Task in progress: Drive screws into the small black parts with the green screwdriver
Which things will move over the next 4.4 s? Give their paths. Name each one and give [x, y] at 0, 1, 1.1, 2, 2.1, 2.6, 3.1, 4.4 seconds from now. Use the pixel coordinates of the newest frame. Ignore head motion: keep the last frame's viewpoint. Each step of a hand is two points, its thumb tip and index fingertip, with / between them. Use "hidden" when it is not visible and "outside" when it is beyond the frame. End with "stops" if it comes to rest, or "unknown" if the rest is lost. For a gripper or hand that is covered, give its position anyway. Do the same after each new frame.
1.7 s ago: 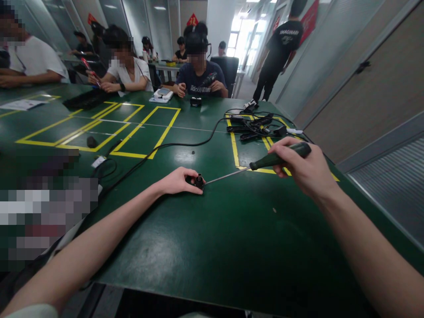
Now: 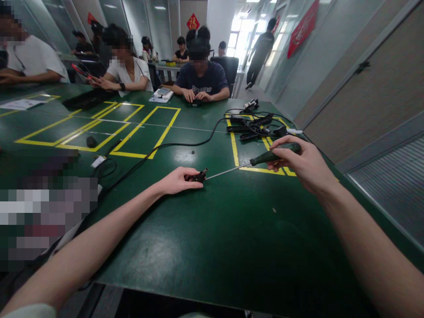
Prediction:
green-handled screwdriver: [258, 160] [259, 162] [259, 162] [259, 162] [259, 162] [259, 163] [258, 162] [269, 163]
left hand: [204, 187]/[203, 184] [203, 188]/[202, 184] [203, 188]/[202, 184] [203, 188]/[203, 184] [203, 188]/[202, 185] [203, 188]/[203, 184] [204, 188]/[202, 185] [199, 178]/[201, 173]
right hand: [263, 149]/[272, 151] [266, 147]/[273, 155] [265, 151]/[273, 154] [262, 152]/[273, 156] [262, 156]/[272, 155] [262, 154]/[270, 155] [268, 155]/[271, 154] [278, 135]/[278, 149]

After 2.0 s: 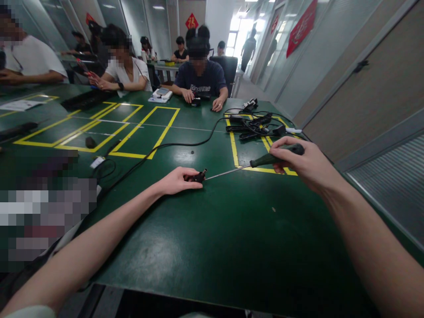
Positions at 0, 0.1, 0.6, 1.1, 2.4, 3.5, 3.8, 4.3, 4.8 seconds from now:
green-handled screwdriver: [258, 162] [258, 162] [258, 163] [258, 162] [268, 163] [271, 162] [271, 162] [269, 164] [267, 164]
small black plug part: [198, 178] [198, 178] [198, 178] [198, 178] [194, 171] [131, 146] stops
left hand: [203, 188]/[202, 184] [203, 188]/[202, 185] [203, 188]/[202, 184] [203, 188]/[202, 185] [199, 178]/[200, 173] [140, 151]/[130, 142] [139, 152]/[133, 144] stops
right hand: [262, 151]/[273, 155] [261, 155]/[272, 154] [261, 154]/[270, 154] [267, 155]/[270, 154] [277, 134]/[278, 149] [282, 131]/[281, 148] [281, 132]/[280, 149] [278, 133]/[278, 150] [278, 135]/[275, 151]

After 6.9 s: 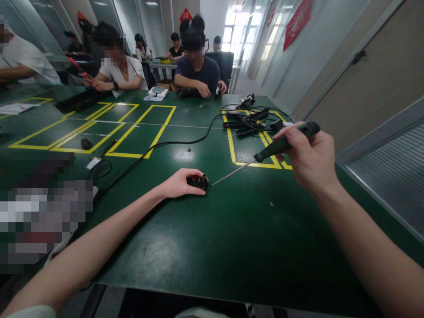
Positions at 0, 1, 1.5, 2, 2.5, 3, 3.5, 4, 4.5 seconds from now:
green-handled screwdriver: [264, 155] [261, 158] [262, 162] stops
left hand: [205, 195]/[206, 184] [211, 196]/[204, 186] stops
right hand: [284, 129]/[275, 142] [271, 147]/[286, 136] [279, 147]/[285, 142] [283, 143]/[287, 141] [280, 147]/[286, 140] [279, 147]/[286, 138] [280, 150]/[284, 144] [279, 156]/[282, 138] [277, 155]/[284, 139]

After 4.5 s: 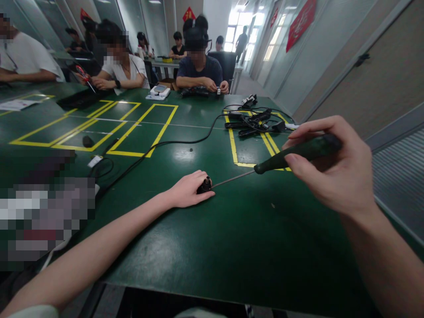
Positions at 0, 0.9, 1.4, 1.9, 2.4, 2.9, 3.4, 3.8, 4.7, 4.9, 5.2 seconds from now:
green-handled screwdriver: [267, 165] [266, 162] [268, 166] [264, 163] [264, 163] [275, 161] stops
left hand: [214, 194]/[208, 190] [214, 194]/[209, 190] [214, 194]/[210, 190] [208, 195]/[208, 191] [206, 194]/[213, 188] [212, 195]/[218, 169] [214, 193]/[210, 181] [208, 194]/[217, 168] [212, 197]/[219, 175] [212, 195]/[218, 178] [213, 197]/[218, 170]
right hand: [281, 156]/[290, 141] [283, 155]/[297, 141] [292, 149]/[306, 133] [275, 152]/[290, 139] [273, 155]/[285, 147] [293, 143]/[293, 142] [296, 143]/[297, 142] stops

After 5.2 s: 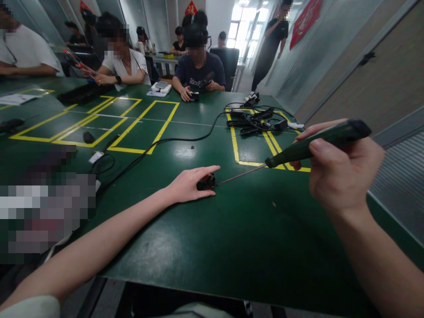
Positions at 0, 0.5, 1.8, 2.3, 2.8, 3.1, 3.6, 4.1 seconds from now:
green-handled screwdriver: [278, 159] [270, 163] [276, 164] [276, 164] [276, 166] [277, 167] [271, 161] [270, 156]
left hand: [214, 195]/[219, 168] [215, 196]/[207, 188] stops
right hand: [301, 142]/[301, 140] [287, 150]/[287, 145] [289, 145]/[300, 140] [298, 152]/[298, 140] [297, 152]/[297, 147] [296, 145]/[299, 147] [292, 142]/[293, 142] [287, 132]/[290, 141]

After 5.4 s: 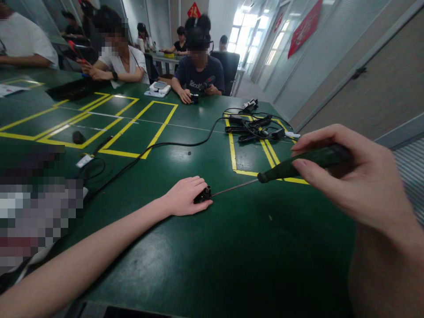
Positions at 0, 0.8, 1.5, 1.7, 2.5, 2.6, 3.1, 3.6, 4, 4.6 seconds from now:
green-handled screwdriver: [271, 174] [273, 176] [270, 174] [271, 175] [271, 175] [269, 176] [262, 175] [263, 175] [263, 175] [260, 169]
right hand: [291, 160]/[295, 155] [295, 152]/[296, 157] [283, 157]/[291, 156] [284, 156]/[293, 156] [292, 151]/[300, 159] [291, 152]/[299, 159] [283, 154]/[287, 158] [280, 160]/[287, 155] [287, 157]/[287, 157] [280, 159]/[289, 145]

